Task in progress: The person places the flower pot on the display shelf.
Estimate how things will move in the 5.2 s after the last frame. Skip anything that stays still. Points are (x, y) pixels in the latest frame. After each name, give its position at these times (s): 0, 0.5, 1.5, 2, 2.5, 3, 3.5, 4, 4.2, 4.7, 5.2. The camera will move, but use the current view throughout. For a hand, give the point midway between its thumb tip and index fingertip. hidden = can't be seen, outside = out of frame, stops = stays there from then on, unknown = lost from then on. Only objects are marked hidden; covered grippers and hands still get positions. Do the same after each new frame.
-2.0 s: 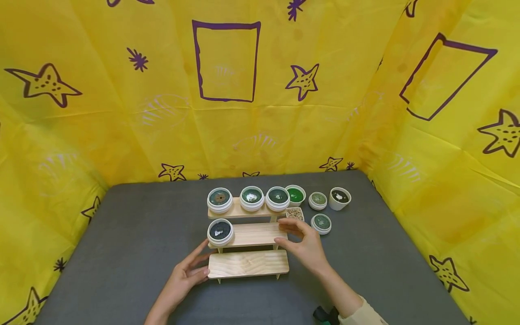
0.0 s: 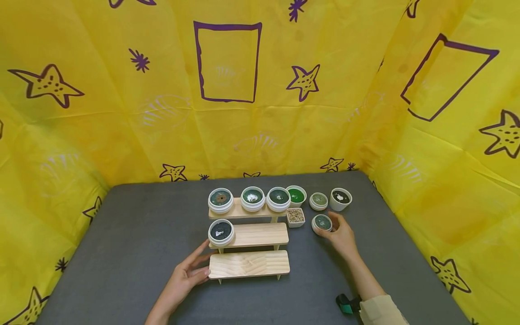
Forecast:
round white pot with teal filling: (322, 223) (322, 223) (322, 223) (318, 220) (313, 218) (308, 220) (296, 227) (279, 233) (272, 233) (256, 232) (252, 232)
right hand: (321, 222) (322, 223) (322, 223) (318, 220) (312, 219) (306, 222) (293, 229) (276, 234) (268, 235) (252, 234) (248, 232)

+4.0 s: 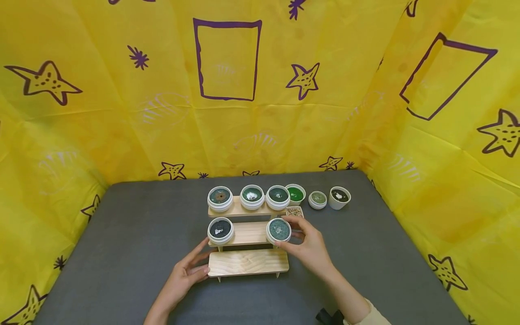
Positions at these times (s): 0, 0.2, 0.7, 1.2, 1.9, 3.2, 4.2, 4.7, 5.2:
round white pot with teal filling: (279, 231) (272, 231) (256, 230) (252, 230) stops
right hand: (275, 233) (267, 233) (252, 232) (248, 231) (247, 230) (265, 234) (295, 217) (301, 212) (297, 214)

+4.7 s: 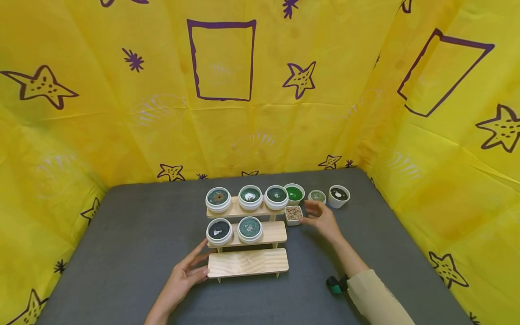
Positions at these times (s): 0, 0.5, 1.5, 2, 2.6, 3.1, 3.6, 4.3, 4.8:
square white pot with pebbles: (293, 215) (294, 214) (294, 216) (296, 215) (299, 217) (302, 219) (292, 225) (279, 225) (277, 225)
right hand: (300, 211) (296, 214) (296, 218) (298, 218) (301, 220) (304, 221) (295, 228) (281, 227) (279, 227)

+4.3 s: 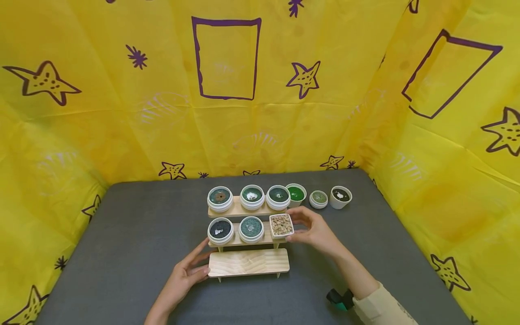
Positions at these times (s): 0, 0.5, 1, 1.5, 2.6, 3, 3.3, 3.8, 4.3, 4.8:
tall white pot with black filling: (340, 197) (340, 197) (340, 197) (340, 197) (341, 197) (342, 198) (342, 196) (344, 195) (335, 191) (325, 190)
right hand: (283, 228) (281, 227) (284, 227) (302, 227) (341, 195) (343, 196) (344, 195) (346, 193) (336, 189) (325, 188)

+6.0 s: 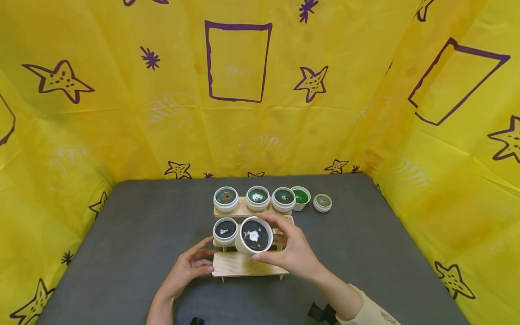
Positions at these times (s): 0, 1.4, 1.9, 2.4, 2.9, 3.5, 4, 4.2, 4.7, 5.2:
tall white pot with black filling: (254, 237) (226, 264) stops
right hand: (252, 237) (222, 268) (223, 266) (226, 267) (252, 262) (298, 222) (318, 202) (322, 200) stops

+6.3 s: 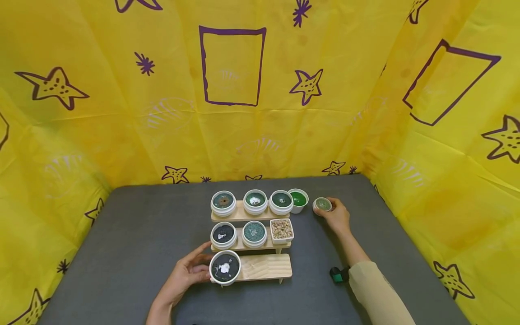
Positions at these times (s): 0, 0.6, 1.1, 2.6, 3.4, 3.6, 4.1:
small white pot with pale green filling: (322, 206) (320, 203) (315, 205) (262, 270) (255, 268) stops
right hand: (320, 205) (317, 202) (310, 205) (255, 273) (248, 272) (249, 272) (252, 271)

